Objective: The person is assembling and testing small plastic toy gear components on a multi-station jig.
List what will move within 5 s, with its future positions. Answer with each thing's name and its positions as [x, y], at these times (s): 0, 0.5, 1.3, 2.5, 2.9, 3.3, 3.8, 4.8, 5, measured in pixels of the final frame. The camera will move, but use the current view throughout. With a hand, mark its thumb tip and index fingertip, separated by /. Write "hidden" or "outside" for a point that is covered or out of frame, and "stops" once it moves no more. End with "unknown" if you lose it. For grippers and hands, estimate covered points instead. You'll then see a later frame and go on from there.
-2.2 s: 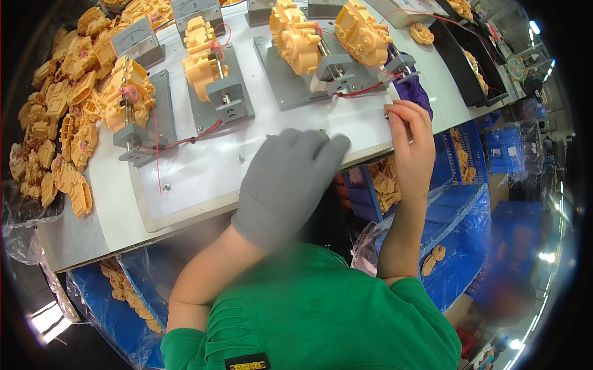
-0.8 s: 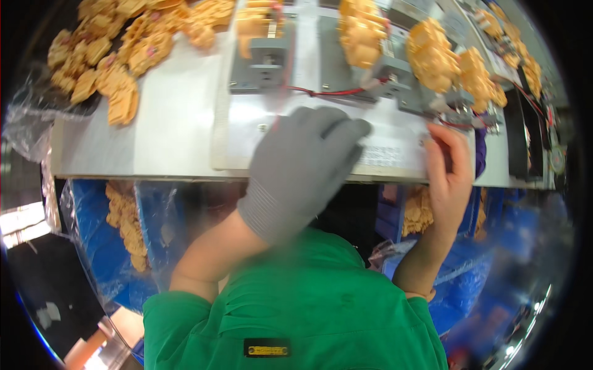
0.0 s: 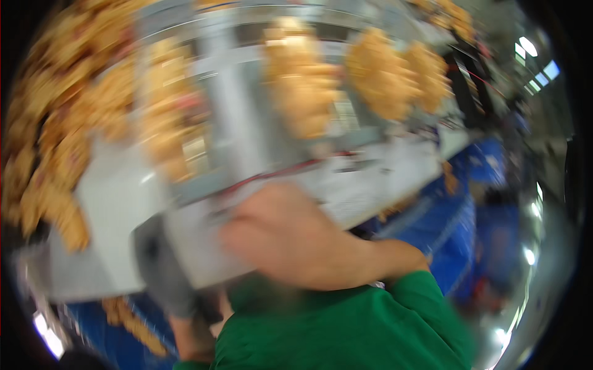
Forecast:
left hand: [160, 241]/[153, 225] [159, 220]/[149, 202] [156, 261]/[131, 234] [158, 244]/[151, 232] [148, 245]/[143, 228] [162, 243]/[161, 227] [162, 247]/[162, 230] [169, 236]/[162, 220] [172, 234]/[165, 217]
right hand: [246, 255]/[239, 242] [229, 259]/[232, 246] [235, 260]/[237, 245] [236, 250]/[227, 237] [238, 252]/[228, 238] [245, 244]/[233, 231] [241, 247]/[231, 232] [252, 225]/[238, 212] [256, 234]/[240, 218]

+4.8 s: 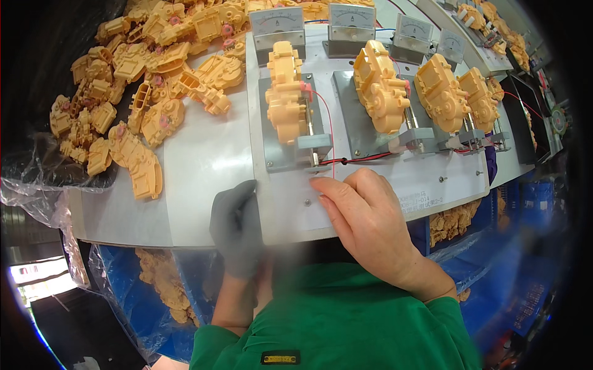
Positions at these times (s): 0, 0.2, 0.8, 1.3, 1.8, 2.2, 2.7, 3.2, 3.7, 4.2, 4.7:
left hand: [248, 201]/[248, 185] [252, 199]/[252, 182] [226, 212]/[226, 193] [217, 213]/[218, 198] [216, 215]/[218, 202] [215, 213]/[216, 199] [240, 218]/[244, 199] [245, 210]/[254, 197] [238, 206]/[243, 189] [195, 188]/[192, 158] [214, 166]/[214, 126]
right hand: [329, 202]/[322, 186] [330, 211]/[322, 192] [318, 219]/[310, 205] [313, 228]/[313, 211] [309, 227]/[307, 202] [314, 226]/[309, 202] [325, 226]/[319, 208] [317, 217]/[315, 202] [314, 215]/[311, 200] [309, 217]/[309, 206] [313, 212]/[314, 209]

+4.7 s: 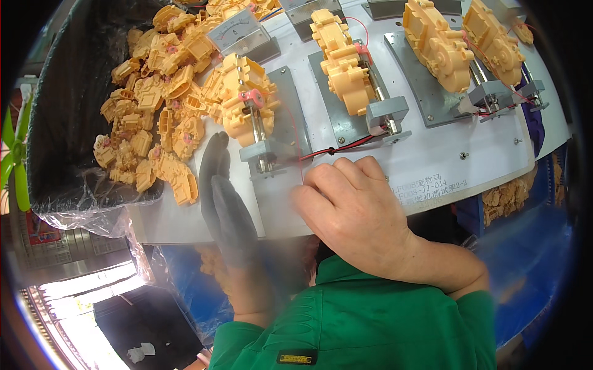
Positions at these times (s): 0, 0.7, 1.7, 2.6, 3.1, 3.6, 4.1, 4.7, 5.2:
left hand: [213, 177]/[217, 139] [244, 198]/[242, 181] [243, 197]/[244, 175] [254, 205]/[237, 185] stops
right hand: [319, 206]/[315, 204] [301, 212]/[304, 201] [303, 201]/[310, 194] [310, 207]/[306, 193] [311, 206]/[312, 198] [311, 206]/[314, 202] unknown

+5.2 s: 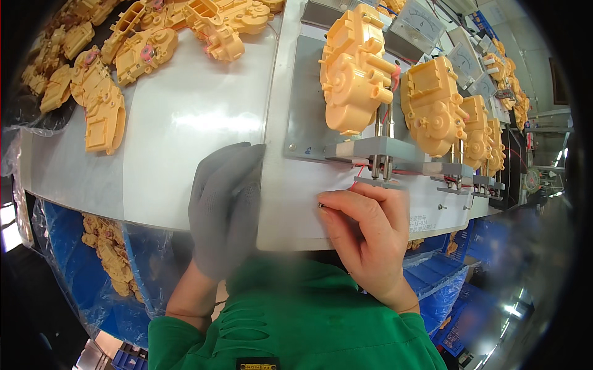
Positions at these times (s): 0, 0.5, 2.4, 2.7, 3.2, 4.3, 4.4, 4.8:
left hand: [245, 188]/[253, 154] [243, 186]/[250, 150] [179, 186]/[181, 152] [206, 186]/[202, 158] [224, 179]/[227, 149] [246, 86]/[243, 42] [275, 78]/[274, 37] [287, 97]/[282, 58]
right hand: [324, 215]/[329, 200] [325, 213]/[330, 198] [304, 232]/[306, 211] [318, 231]/[320, 211] [325, 225]/[332, 209] [315, 198]/[327, 191] [315, 199]/[327, 190] [309, 197]/[326, 191]

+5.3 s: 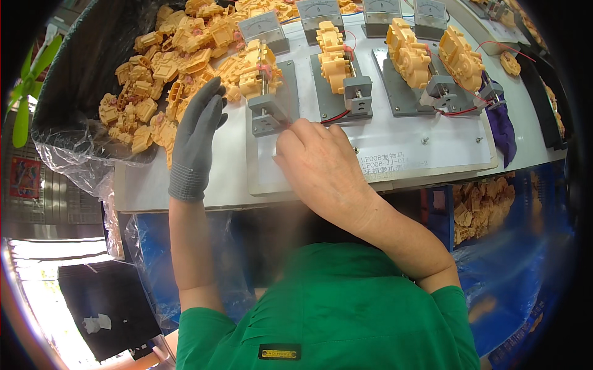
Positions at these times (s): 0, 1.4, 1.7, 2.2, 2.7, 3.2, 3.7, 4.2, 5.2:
yellow plastic gearbox with pink cap: [258, 70] [260, 73] [254, 69] [150, 78] hidden hidden hidden hidden hidden
left hand: [212, 101]/[216, 82] [279, 61]/[267, 27] [265, 48]/[250, 17] [156, 82]/[143, 44] [156, 220]/[140, 214] [244, 129]/[243, 111] [237, 131]/[244, 117] [238, 127]/[246, 114] [213, 120]/[208, 93]
right hand: [285, 161]/[291, 152] [264, 160]/[267, 129] [263, 166]/[270, 133] [273, 160]/[277, 119] [378, 155]/[381, 139] [360, 154]/[365, 149] [360, 162]/[364, 152] [360, 163]/[364, 155] [367, 152]/[379, 129]

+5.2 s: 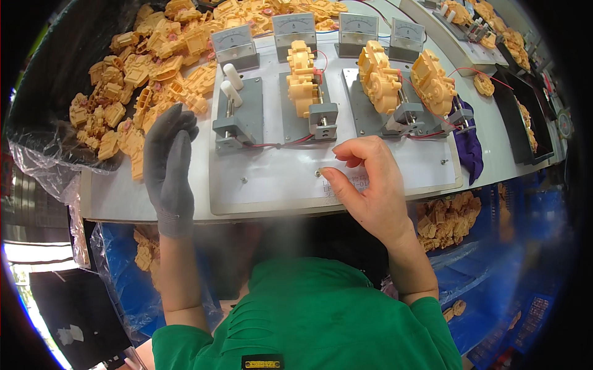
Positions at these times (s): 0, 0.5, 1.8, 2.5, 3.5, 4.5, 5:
left hand: [176, 136]/[173, 107] [183, 115]/[174, 101] [208, 134]/[211, 115] [211, 134]/[218, 114] [232, 130]/[237, 109] [216, 137]/[219, 119] [219, 135]/[216, 119]
right hand: [328, 174]/[341, 152] [323, 188]/[340, 138] [344, 192]/[368, 166] [371, 186]/[404, 151] [356, 218]/[358, 198] [397, 198]/[398, 184] [419, 193]/[420, 188]

